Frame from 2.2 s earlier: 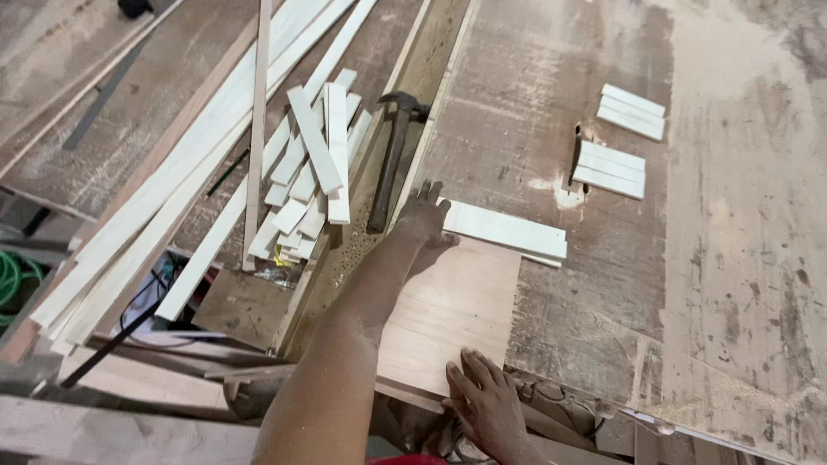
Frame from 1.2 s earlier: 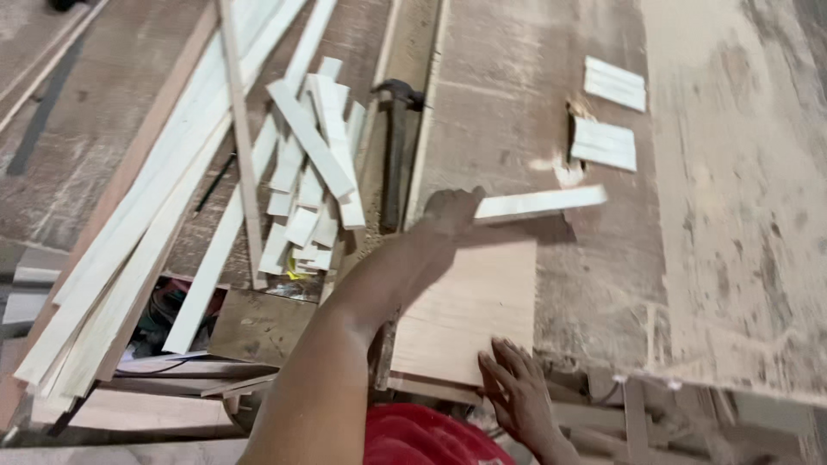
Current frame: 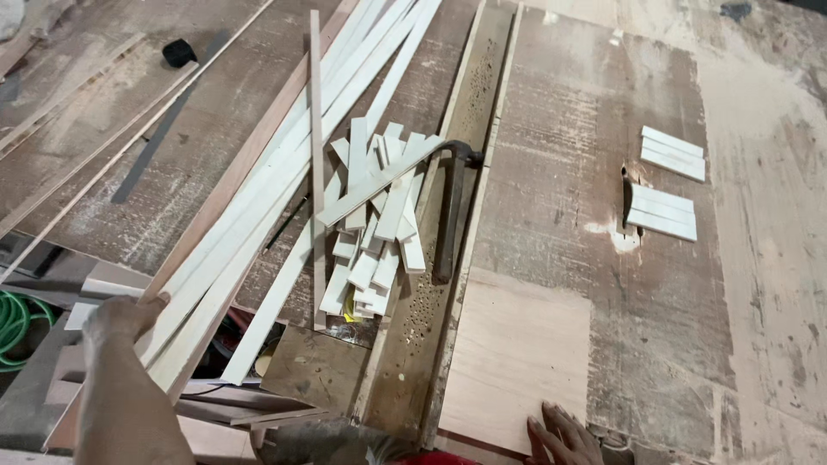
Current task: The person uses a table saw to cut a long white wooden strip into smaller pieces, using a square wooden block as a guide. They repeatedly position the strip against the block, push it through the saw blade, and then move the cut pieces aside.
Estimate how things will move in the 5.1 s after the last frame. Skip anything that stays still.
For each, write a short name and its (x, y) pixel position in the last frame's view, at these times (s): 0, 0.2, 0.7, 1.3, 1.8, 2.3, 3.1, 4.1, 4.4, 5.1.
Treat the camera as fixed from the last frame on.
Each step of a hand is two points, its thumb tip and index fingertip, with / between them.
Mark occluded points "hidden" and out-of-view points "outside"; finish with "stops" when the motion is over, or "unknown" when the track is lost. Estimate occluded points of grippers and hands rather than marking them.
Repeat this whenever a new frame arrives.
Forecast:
square wooden guide board: (519, 362) (519, 362) (519, 362) (519, 362) (512, 359) (524, 382) (572, 415) (553, 384) (529, 361) (530, 337)
long reddish wooden strip: (252, 152) (233, 128) (215, 102) (125, 75) (361, 99) (736, 300) (818, 364) (762, 336) (757, 334) (742, 313)
left hand: (167, 291)/(131, 308) (145, 285)/(99, 278) (115, 257)/(115, 295) (102, 312)/(95, 356) (244, 312)/(210, 348) (464, 357)/(426, 358) (606, 329)/(587, 308) (526, 281)/(520, 276) (535, 297)/(515, 269) (541, 270)/(520, 249)
right hand: (526, 447)/(531, 418) (524, 440)/(530, 416) (528, 440)/(528, 411) (522, 448)/(529, 411) (558, 433)/(584, 430) (573, 464)/outside outside outside/(618, 443) outside/(593, 417) (561, 434)/(561, 392)

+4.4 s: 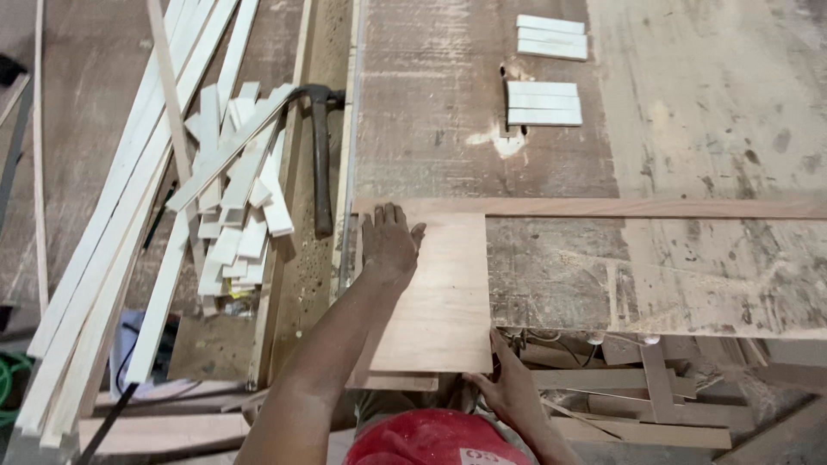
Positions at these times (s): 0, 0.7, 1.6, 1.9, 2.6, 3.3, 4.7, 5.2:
square wooden guide board: (426, 292) (423, 269) (421, 225) (422, 205) (418, 186) (422, 248) (416, 247) (413, 251)
long reddish wooden strip: (614, 208) (600, 192) (615, 134) (612, 115) (634, 103) (685, 85) (651, 226) (618, 188)
short reddish wooden piece: hidden hidden hidden hidden hidden (436, 167) (351, 123) (251, 156)
left hand: (421, 229)/(400, 207) (420, 201)/(400, 186) (409, 151)/(399, 143) (409, 135)/(396, 120) (409, 114)/(399, 109) (405, 173)/(397, 164) (320, 150)/(303, 171) (380, 213)/(373, 209)
right hand: (466, 378)/(492, 326) (462, 350)/(456, 312) (456, 302)/(455, 263) (455, 278)/(455, 240) (454, 252)/(454, 216) (562, 204)/(592, 211) (608, 255)/(607, 227) (459, 318)/(485, 289)

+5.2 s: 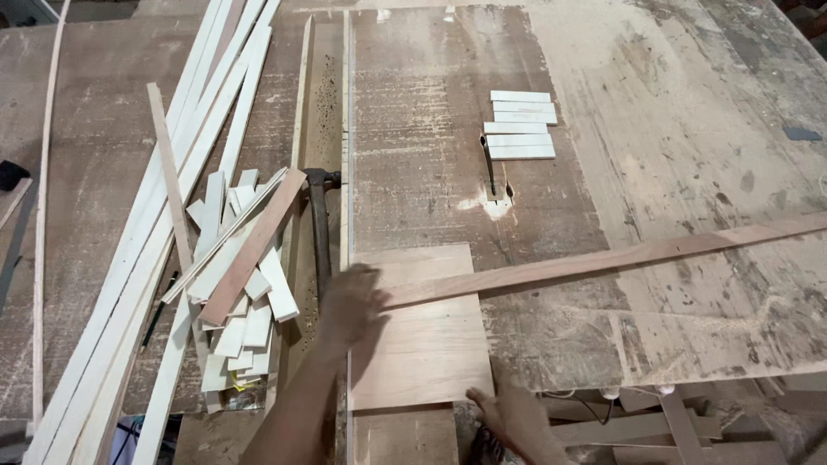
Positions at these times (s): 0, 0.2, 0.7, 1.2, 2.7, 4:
square wooden guide board: (417, 324) (414, 327) (417, 338) (419, 331) (419, 257) (429, 322)
long reddish wooden strip: (607, 260) (605, 258) (588, 237) (571, 232) (575, 158) (612, 167)
left hand: (382, 291)/(375, 287) (393, 300)/(391, 285) (368, 264)/(377, 255) (406, 266)/(399, 243) (404, 196)/(395, 185) (403, 246)/(399, 229)
right hand: (471, 390)/(493, 356) (470, 389)/(488, 364) (487, 403)/(495, 381) (471, 414)/(487, 369) (458, 322)/(467, 291) (600, 181)/(605, 169)

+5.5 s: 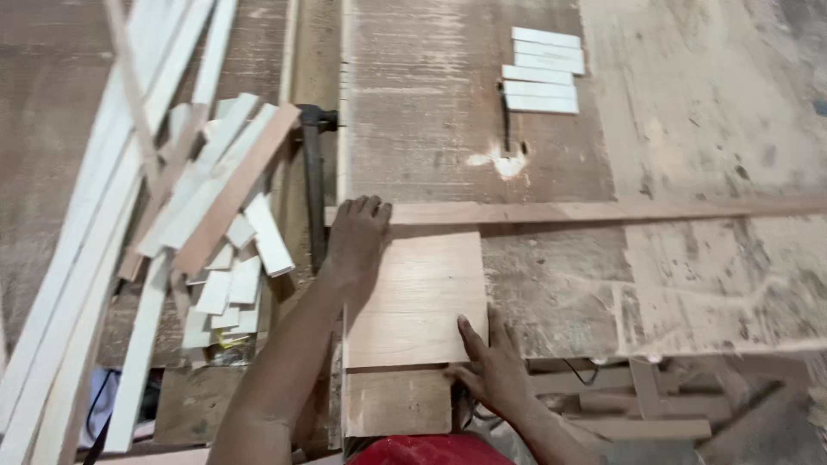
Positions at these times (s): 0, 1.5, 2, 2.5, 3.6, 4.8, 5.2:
square wooden guide board: (416, 300) (426, 276) (424, 238) (421, 220) (428, 286) (416, 291) (414, 296)
long reddish wooden strip: (588, 211) (583, 181) (613, 139) (614, 123) (637, 134) (575, 203) (589, 205)
short reddish wooden piece: hidden hidden hidden hidden (441, 202) (203, 172) (203, 198)
left hand: (391, 235)/(389, 202) (406, 193)/(400, 186) (404, 158)/(396, 147) (404, 141)/(398, 131) (407, 200)/(403, 187) (186, 212)/(154, 205) (401, 233)/(401, 206)
right hand: (447, 373)/(461, 318) (453, 357)/(466, 309) (448, 314)/(462, 266) (446, 290)/(461, 244) (620, 156)/(635, 136) (487, 263)/(503, 219) (450, 368)/(463, 316)

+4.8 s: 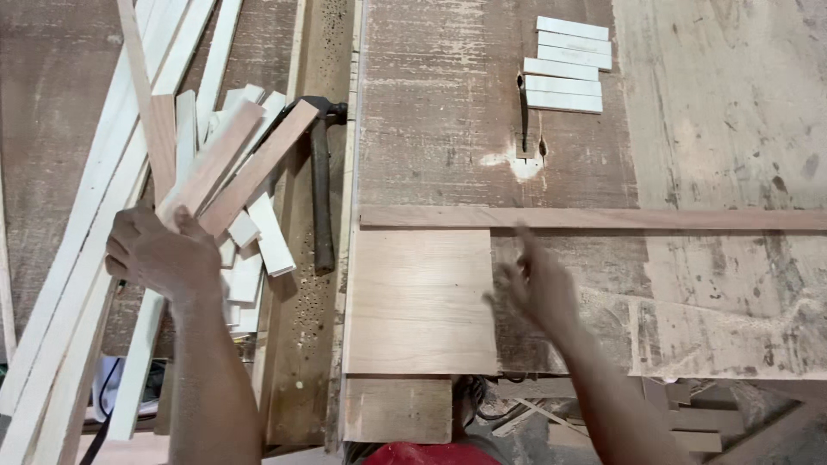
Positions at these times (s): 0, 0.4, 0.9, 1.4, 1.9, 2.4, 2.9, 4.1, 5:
square wooden guide board: (421, 301) (419, 305) (425, 295) (431, 292) (433, 278) (435, 274) (432, 270) (433, 218) (431, 291)
long reddish wooden strip: (597, 218) (612, 222) (640, 209) (613, 210) (590, 195) (565, 191) (574, 181) (641, 133) (665, 146)
short reddish wooden piece: (207, 168) (204, 195) stops
left hand: (187, 211)/(154, 203) (408, 238)/(410, 210) (411, 199)/(410, 198) (423, 210)/(412, 190) (419, 198)/(409, 180) (418, 193)/(409, 175) (417, 185)/(409, 171) (420, 133)/(411, 124) (417, 202)/(412, 189)
right hand: (497, 276)/(517, 230) (453, 381)/(469, 328) (455, 383)/(471, 330) (457, 381)/(473, 328) (456, 369)/(472, 317) (456, 365)/(471, 312) (456, 357)/(472, 304) (454, 293)/(471, 242) (646, 171)/(665, 147)

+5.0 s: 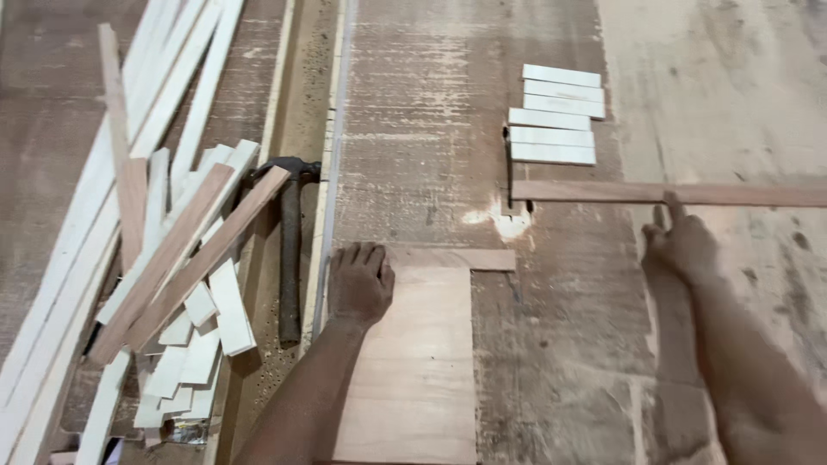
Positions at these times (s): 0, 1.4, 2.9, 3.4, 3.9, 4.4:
square wooden guide board: (403, 362) (393, 367) (407, 335) (411, 290) (409, 273) (403, 361)
long reddish wooden strip: (672, 194) (609, 295) (594, 240) (579, 202) (673, 195) (673, 195)
short reddish wooden piece: (426, 258) (185, 238) stops
short reddish wooden piece: hidden hidden hidden hidden (428, 184) (429, 257)
left hand: (387, 266)/(384, 250) (376, 286)/(381, 259) (395, 245)/(387, 230) (397, 205)/(388, 191) (396, 192)/(388, 180) (391, 268)/(383, 250)
right hand: (647, 227)/(667, 199) (428, 460)/(447, 402) (438, 429)/(453, 378) (437, 382)/(453, 331) (434, 358)/(452, 310) (563, 334)/(584, 330)

